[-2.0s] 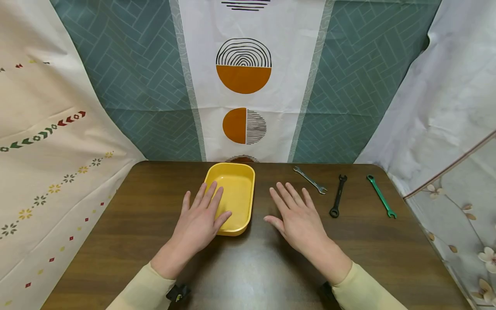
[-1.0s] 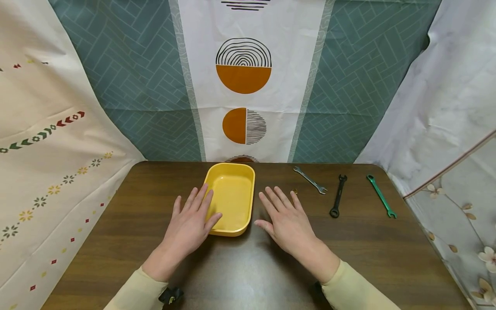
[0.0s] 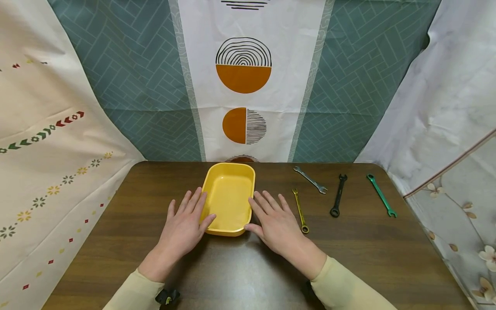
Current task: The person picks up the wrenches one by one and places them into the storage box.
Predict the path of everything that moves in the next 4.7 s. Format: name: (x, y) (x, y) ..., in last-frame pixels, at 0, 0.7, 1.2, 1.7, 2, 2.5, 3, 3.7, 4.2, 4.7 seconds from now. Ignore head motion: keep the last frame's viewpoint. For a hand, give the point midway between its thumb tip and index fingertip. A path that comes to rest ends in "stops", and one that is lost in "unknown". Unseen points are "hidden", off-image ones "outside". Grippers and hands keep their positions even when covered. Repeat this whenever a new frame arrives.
yellow plastic storage box: (229, 199) (229, 199) (229, 199) (228, 199) (229, 199) (232, 199) (235, 200) (240, 200) (244, 200) (248, 200)

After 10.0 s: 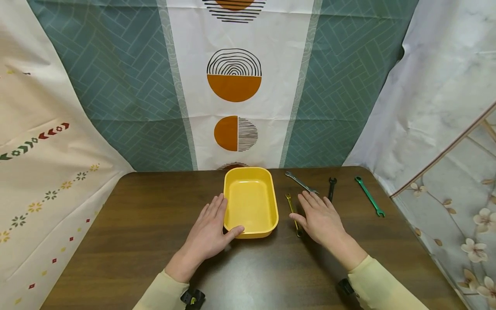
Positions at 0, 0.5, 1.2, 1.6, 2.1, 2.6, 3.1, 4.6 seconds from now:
right hand: (293, 206) (293, 207) (293, 211) (293, 215) (295, 216) (297, 213) (298, 217) (298, 219)

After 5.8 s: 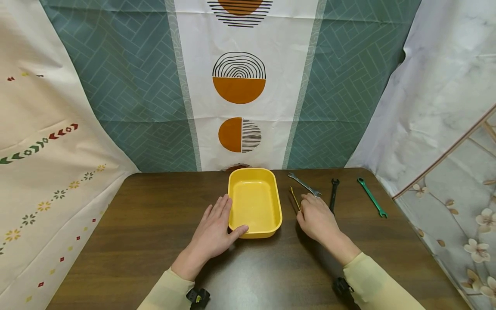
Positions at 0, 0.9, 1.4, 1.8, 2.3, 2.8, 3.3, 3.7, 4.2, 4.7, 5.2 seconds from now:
gold wrench: (299, 208) (294, 200) (287, 197) (279, 196) (272, 196) (264, 197) (258, 199) (253, 200) (251, 200) (251, 202) (250, 205)
right hand: (301, 215) (294, 207) (289, 204) (281, 203) (273, 203) (266, 203) (259, 205) (254, 206) stops

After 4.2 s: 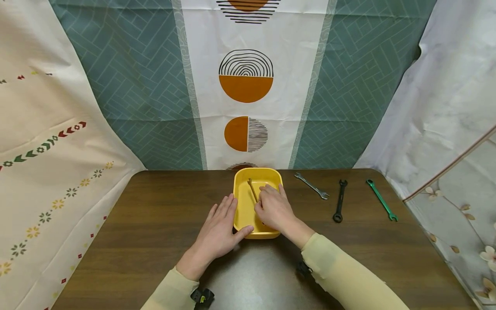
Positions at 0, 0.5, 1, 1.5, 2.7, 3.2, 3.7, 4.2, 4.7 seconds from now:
gold wrench: (257, 201) (257, 203) (256, 205) (256, 206) (250, 209) stops
right hand: (257, 206) (256, 204) (256, 207) (256, 210) (254, 214) (250, 212) (250, 203) (251, 195) (257, 191)

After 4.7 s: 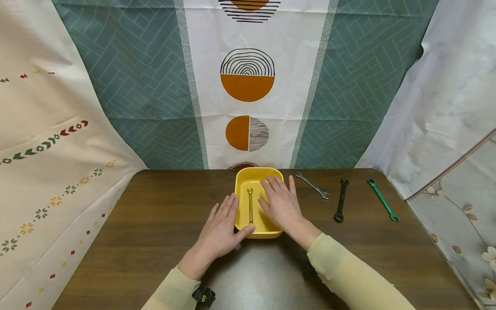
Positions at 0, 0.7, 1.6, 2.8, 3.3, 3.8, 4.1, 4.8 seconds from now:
right hand: (258, 190) (267, 187) (283, 183) (299, 178) (301, 178) unknown

